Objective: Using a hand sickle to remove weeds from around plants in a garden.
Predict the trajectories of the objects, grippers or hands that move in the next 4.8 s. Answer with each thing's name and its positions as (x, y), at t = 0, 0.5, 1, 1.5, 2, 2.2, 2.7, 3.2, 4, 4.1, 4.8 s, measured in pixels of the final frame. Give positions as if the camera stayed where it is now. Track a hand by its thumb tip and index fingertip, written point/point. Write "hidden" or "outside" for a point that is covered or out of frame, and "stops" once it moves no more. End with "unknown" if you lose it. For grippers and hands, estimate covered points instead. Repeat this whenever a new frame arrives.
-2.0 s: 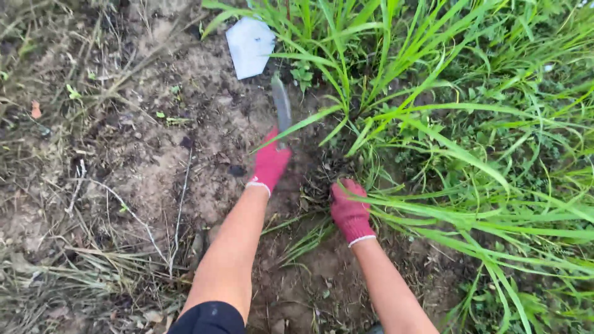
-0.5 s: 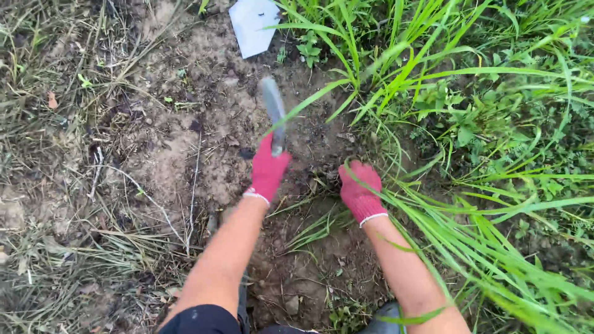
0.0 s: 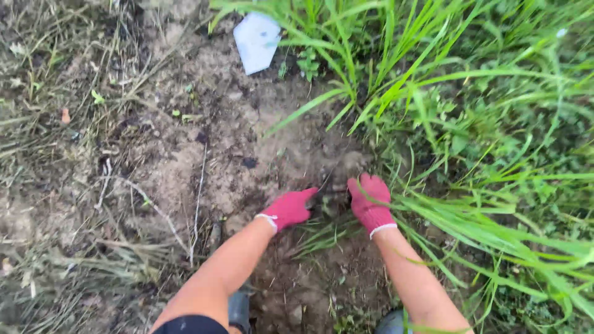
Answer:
hand sickle: (323, 184) (296, 123) (333, 148) (365, 108) (355, 161) (345, 146) (348, 159) (361, 173) (321, 165) (296, 135) (302, 202)
bunch of long grass weeds: (436, 219) (446, 220) (438, 203) (431, 233) (422, 262) (417, 262) (417, 252) (427, 268) (425, 261) stops
left hand: (300, 205)/(313, 181) (303, 170)/(298, 144) (308, 168)/(320, 146) (344, 143)/(346, 119) (321, 174)/(340, 158) (321, 165)/(332, 155) (322, 186)/(339, 168) (332, 190)/(349, 171) (296, 192)/(308, 169) (292, 184)/(298, 165) (270, 209)/(283, 188)
right hand: (356, 185)/(356, 182) (366, 192)/(362, 185) (369, 154)/(371, 152) (364, 177)/(368, 175) (369, 194)/(371, 191) (371, 197)/(371, 195) (370, 208)/(369, 207) (363, 222)/(363, 220) (353, 252)/(352, 218) (357, 246)/(354, 220) (361, 239)/(357, 227)

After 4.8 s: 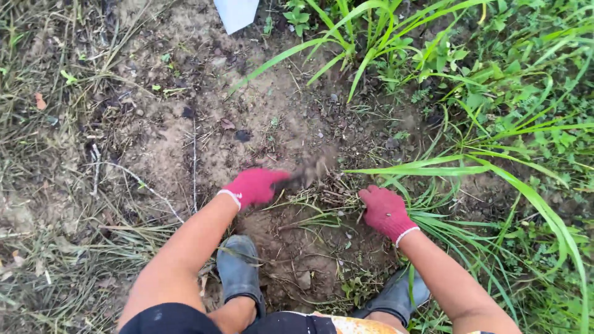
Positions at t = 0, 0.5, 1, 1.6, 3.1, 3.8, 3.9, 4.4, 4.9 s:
hand sickle: (304, 176) (339, 156) (355, 132) (371, 200) (359, 153) (522, 11) (453, 89) (459, 81) (478, 67)
bunch of long grass weeds: (434, 227) (382, 220) (333, 230) stops
bunch of grass and leafy weeds: hidden hidden hidden (483, 146) (480, 96) (507, 149) (508, 147) (523, 165) (526, 185)
left hand: (272, 186)/(284, 163) (313, 181)/(325, 157) (335, 166)/(339, 134) (339, 200)/(364, 192) (344, 179)/(346, 153) (493, 79)/(508, 38) (414, 120)/(431, 100) (430, 112)/(442, 91) (449, 111)/(467, 84)
right hand: (368, 210)/(364, 199) (311, 219)/(313, 182) (363, 195)/(369, 194) (367, 225)/(369, 218) (443, 88)/(440, 63) (460, 105)/(449, 118) (464, 104)/(458, 120) (464, 131)/(461, 133) (459, 158)/(454, 157)

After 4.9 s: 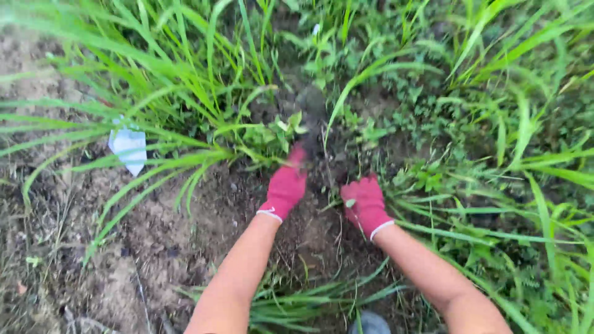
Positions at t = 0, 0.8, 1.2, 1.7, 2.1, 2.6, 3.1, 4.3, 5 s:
hand sickle: (309, 130) (326, 152) (329, 145) (333, 130) (302, 117) (324, 203) (287, 165) (354, 212) (343, 186)
bunch of grass and leafy weeds: (418, 202) (419, 178) (424, 183) (430, 204) (433, 225) (444, 237) (450, 241) (483, 266) (430, 253)
left hand: (307, 173)/(308, 147) (303, 179)/(313, 160) (314, 159)/(318, 152) (312, 164)/(318, 140) (307, 154)/(298, 131) (305, 222)/(319, 197) (298, 200)/(282, 177) (319, 233)/(336, 211) (323, 218)/(329, 191)
right hand: (352, 199)/(350, 198) (343, 159)/(348, 142) (365, 155)/(367, 158) (365, 175)/(366, 176) (361, 191)/(363, 193) (368, 200)/(371, 200) (377, 205)/(378, 204) (410, 237)/(407, 232) (343, 225)/(351, 222)

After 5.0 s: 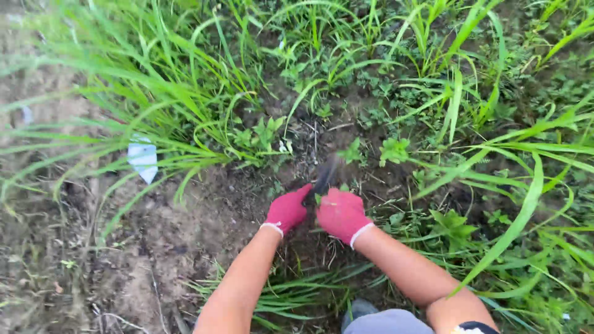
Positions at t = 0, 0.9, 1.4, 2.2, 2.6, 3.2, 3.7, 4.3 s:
hand sickle: (323, 178) (304, 126) (359, 174) (360, 152) (361, 140) (340, 201) (338, 113) (385, 182)
bunch of grass and leafy weeds: (399, 232) (428, 235) (413, 286) (370, 269) (368, 272) (361, 270) (387, 273) (387, 273)
left hand: (305, 209)/(310, 183) (311, 173)/(307, 150) (330, 182)/(342, 168) (331, 171)/(344, 156) (339, 178)/(354, 160) (314, 205)/(335, 195) (344, 157)/(341, 133) (364, 190)/(383, 174)
right hand: (320, 211)/(328, 210) (374, 185)/(377, 189) (359, 229)/(360, 236) (306, 244)/(310, 242) (310, 248)/(311, 244) (310, 250)/(311, 245) (319, 245)/(332, 224) (329, 255)/(343, 230)

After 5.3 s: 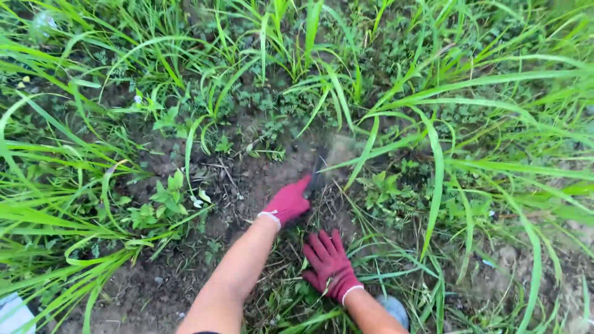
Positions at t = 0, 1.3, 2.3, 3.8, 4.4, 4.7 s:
hand sickle: (316, 178) (322, 158) (314, 212) (321, 150) (360, 213) (348, 221)
bunch of grass and leafy weeds: (364, 258) (364, 258) (358, 273) (359, 279) stops
left hand: (303, 199)/(308, 173) (318, 180)/(319, 166) (289, 243)/(303, 216) (332, 203)/(326, 184) (342, 235)/(353, 209) (336, 244)/(341, 216)
right hand: (305, 275)/(305, 245) (304, 278)/(306, 249) (311, 297)/(301, 276) (387, 203)/(382, 199) (404, 219)/(400, 218) (407, 247)/(401, 244)

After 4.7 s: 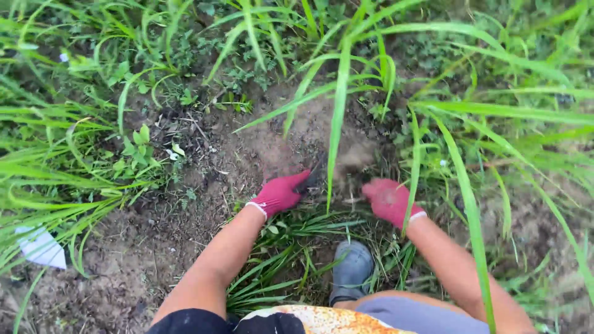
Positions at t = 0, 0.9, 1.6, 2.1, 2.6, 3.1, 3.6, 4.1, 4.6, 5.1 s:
hand sickle: (314, 173) (227, 171) (336, 176) (328, 152) (329, 134) (360, 169) (341, 119) (353, 151) (311, 144) (327, 190)
left hand: (299, 195)/(307, 168) (242, 210)/(231, 183) (310, 190)/(323, 173) (305, 182)/(311, 158) (310, 156)/(302, 130) (326, 182)/(344, 170) (328, 152)/(322, 124) (331, 171)/(337, 153) (298, 182)/(302, 157) (296, 207)/(312, 195)
right hand: (374, 198)/(370, 196) (334, 203)/(346, 196) (372, 173)/(367, 172) (380, 197)/(374, 194) (380, 213)/(378, 211) (382, 214)/(380, 213) (376, 226)/(376, 220) (371, 215)/(377, 211) (356, 221)/(365, 184) (418, 266)/(420, 262)

